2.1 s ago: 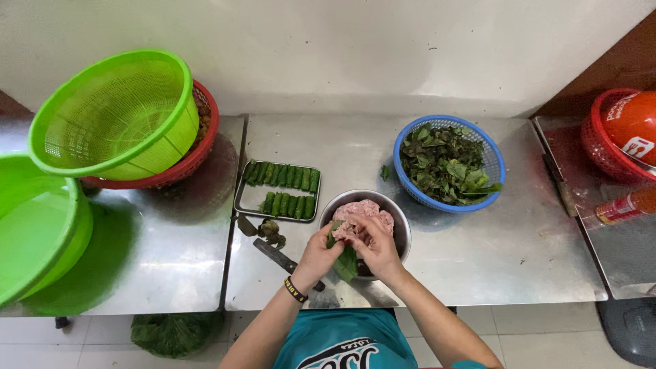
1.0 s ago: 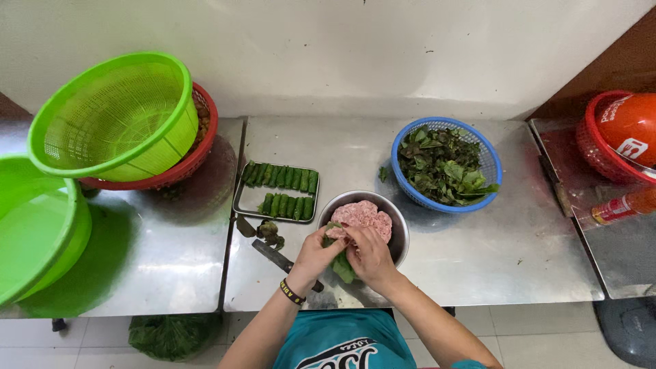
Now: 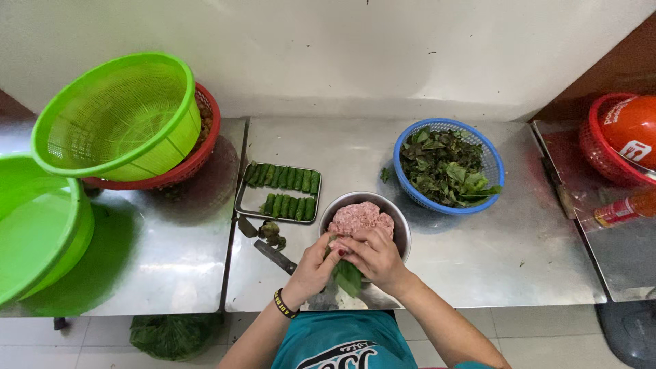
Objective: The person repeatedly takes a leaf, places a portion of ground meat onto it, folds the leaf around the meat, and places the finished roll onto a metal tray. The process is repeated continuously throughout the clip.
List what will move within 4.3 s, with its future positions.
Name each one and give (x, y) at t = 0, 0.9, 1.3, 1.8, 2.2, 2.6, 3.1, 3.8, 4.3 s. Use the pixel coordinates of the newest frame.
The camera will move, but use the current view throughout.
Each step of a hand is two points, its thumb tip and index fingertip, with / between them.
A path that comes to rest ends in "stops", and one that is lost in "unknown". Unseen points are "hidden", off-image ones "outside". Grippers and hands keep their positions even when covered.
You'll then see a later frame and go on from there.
green leaf wrapper: (346, 273) (325, 245) (326, 256) (349, 281) (351, 282) (351, 287) (347, 276) (349, 268) (355, 243)
portion of ground meat: (338, 246) (318, 233) (318, 234) (337, 251) (340, 251) (340, 252) (342, 251) (336, 250) hidden
left hand: (340, 251)/(343, 236) (319, 241)/(314, 223) (319, 241)/(320, 226) (341, 259)/(340, 246) (341, 261)/(347, 245) (340, 263)/(349, 244) (339, 255)/(344, 242) (339, 255)/(340, 241) (346, 258)/(344, 243)
right hand: (345, 256)/(343, 239) (360, 257)/(359, 247) (359, 258)/(359, 253) (343, 250)/(346, 248) (353, 261)/(347, 247) (351, 264)/(342, 246) (363, 256)/(351, 240) (369, 271)/(344, 253) (361, 247)/(355, 247)

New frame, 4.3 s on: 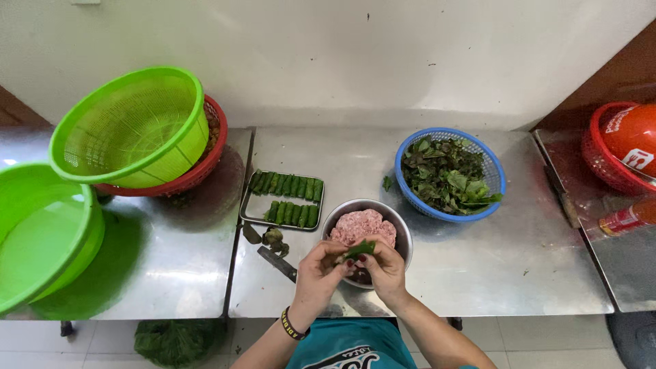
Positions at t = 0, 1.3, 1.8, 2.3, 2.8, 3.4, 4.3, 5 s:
green leaf wrapper: (358, 251) (358, 246) (356, 248) (357, 249) (354, 252) (341, 239) (263, 211) (265, 215)
left hand: (349, 266)/(347, 251) (352, 262)/(343, 258) (353, 265)/(344, 259) (355, 262)/(348, 251) (348, 264)/(344, 255) (335, 247)/(342, 243) (270, 207)/(265, 202) (263, 213)/(265, 204)
right hand: (364, 255)/(358, 254) (364, 257)/(362, 258) (363, 257)/(364, 258) (366, 260)/(367, 261) (357, 255)/(357, 257) (345, 257)/(349, 250) (345, 279)/(339, 267) (346, 273)/(340, 262)

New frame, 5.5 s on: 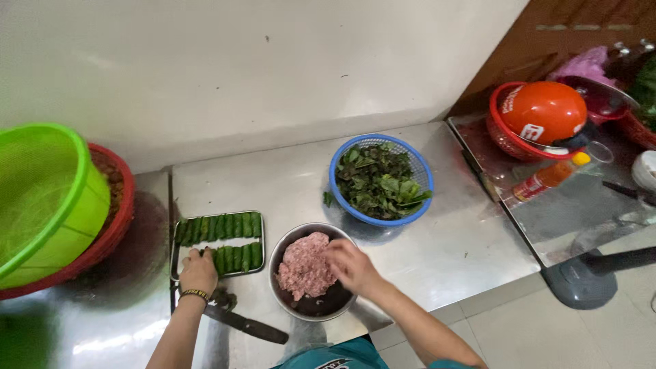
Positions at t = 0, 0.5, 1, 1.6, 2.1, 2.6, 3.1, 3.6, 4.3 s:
large green leaf: (412, 193) (408, 195) (389, 190) (350, 242) (336, 221) (334, 229) (297, 250) (303, 246) (303, 254)
small green leaf piece: hidden hidden hidden hidden (304, 229) (257, 284) stops
left hand: (208, 260)/(211, 247) (217, 264)/(212, 240) (285, 238)/(286, 223) (339, 229)/(339, 228) (289, 221)/(296, 222) (264, 268)/(258, 266) (303, 252)/(297, 234) (284, 243)/(286, 239) (300, 238)/(299, 240)
right hand: (332, 265)/(324, 255) (419, 185)/(420, 182) (412, 178)/(408, 180) (359, 211)/(352, 195) (346, 218)/(341, 203) (342, 224)/(338, 217) (302, 241)/(297, 237) (318, 231)/(314, 234) (307, 243)/(312, 240)

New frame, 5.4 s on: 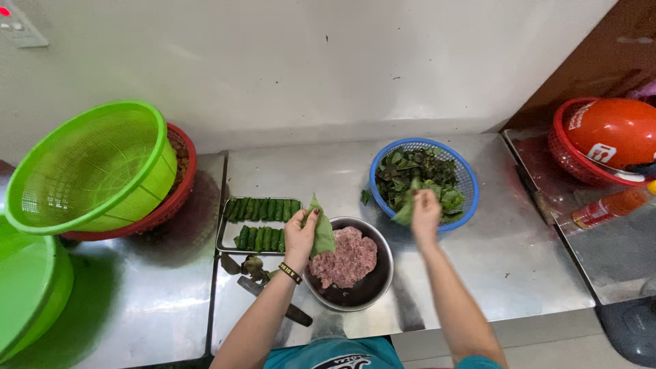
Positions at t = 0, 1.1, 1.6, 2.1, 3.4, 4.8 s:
large green leaf: (321, 230) (309, 238) (291, 246) (296, 236) (315, 250) (301, 233)
pale green leaf: (409, 206) (435, 202) stops
left hand: (315, 212)/(317, 219) (297, 224)/(301, 224) (280, 227)/(284, 225) (288, 228)/(293, 226) (304, 234)/(312, 228) (298, 231)/(305, 221)
right hand: (418, 190)/(414, 194) (320, 235)/(320, 237) (301, 255)/(302, 251) (331, 246)/(325, 244) (352, 233)/(329, 228) (312, 238)/(315, 238)

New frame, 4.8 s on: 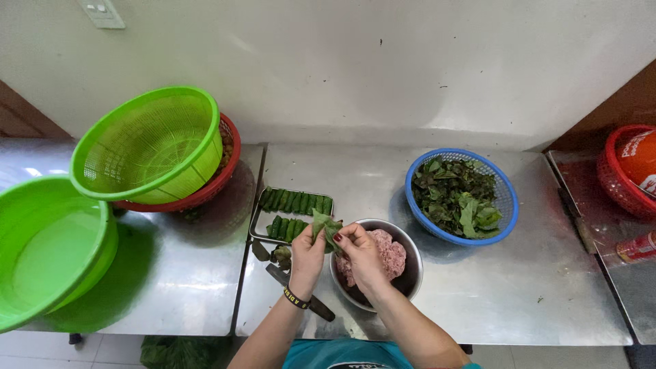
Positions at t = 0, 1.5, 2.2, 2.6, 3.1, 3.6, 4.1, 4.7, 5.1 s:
large green leaf: (327, 231) (340, 257) (337, 252) (321, 260) (324, 261) (343, 272) (352, 288) (353, 279) (354, 263)
portion of ground meat: hidden hidden hidden hidden hidden (351, 256) (344, 264) (348, 263) (347, 243)
left hand: (325, 228)/(332, 219) (324, 233)/(342, 236) (329, 231)/(340, 225) (312, 246)/(322, 238) (314, 249)/(322, 240) (338, 255)/(341, 251) (338, 270)/(353, 259) (346, 265)/(358, 264) (348, 249)/(355, 245)
right hand: (338, 237)/(340, 237) (345, 253)/(337, 238) (341, 262)/(351, 229) (398, 256)/(393, 247) (358, 268)/(353, 255) (368, 268)/(359, 256) (353, 272)/(354, 263) (357, 273)/(354, 262) (366, 252)/(360, 244)

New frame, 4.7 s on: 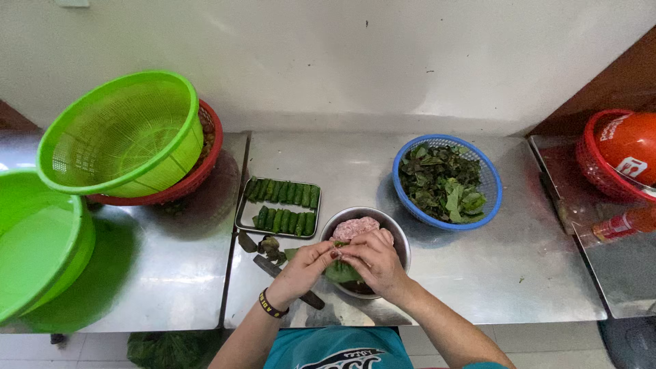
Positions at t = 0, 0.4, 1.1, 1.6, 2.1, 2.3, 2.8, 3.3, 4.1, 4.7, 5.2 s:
large green leaf: (342, 268) (343, 251) (318, 248) (322, 252) (332, 256) (340, 267) (341, 277) (342, 282) (341, 273) (347, 241) (340, 240)
portion of ground meat: (336, 251) (335, 231) (307, 235) (314, 240) (326, 243) (334, 249) (339, 251) (341, 255) (335, 254) hidden hidden
left hand: (334, 254)/(346, 252) (336, 238)/(344, 233) (312, 243)/(310, 231) (316, 248)/(314, 234) (327, 249)/(327, 237) (333, 257)/(337, 243) (337, 256)/(346, 247) (340, 265)/(347, 248) (337, 260)/(341, 244) (343, 254)/(339, 239) (340, 250)/(337, 245)
right hand: (346, 261)/(343, 250) (354, 240)/(348, 232) (343, 257)/(346, 247) (347, 259)/(350, 248) (358, 243)/(358, 243) (349, 252)/(348, 249) (349, 267)/(346, 257) (355, 263)/(351, 253) (361, 266)/(343, 251) (356, 246)/(350, 242) (352, 246)/(352, 246)

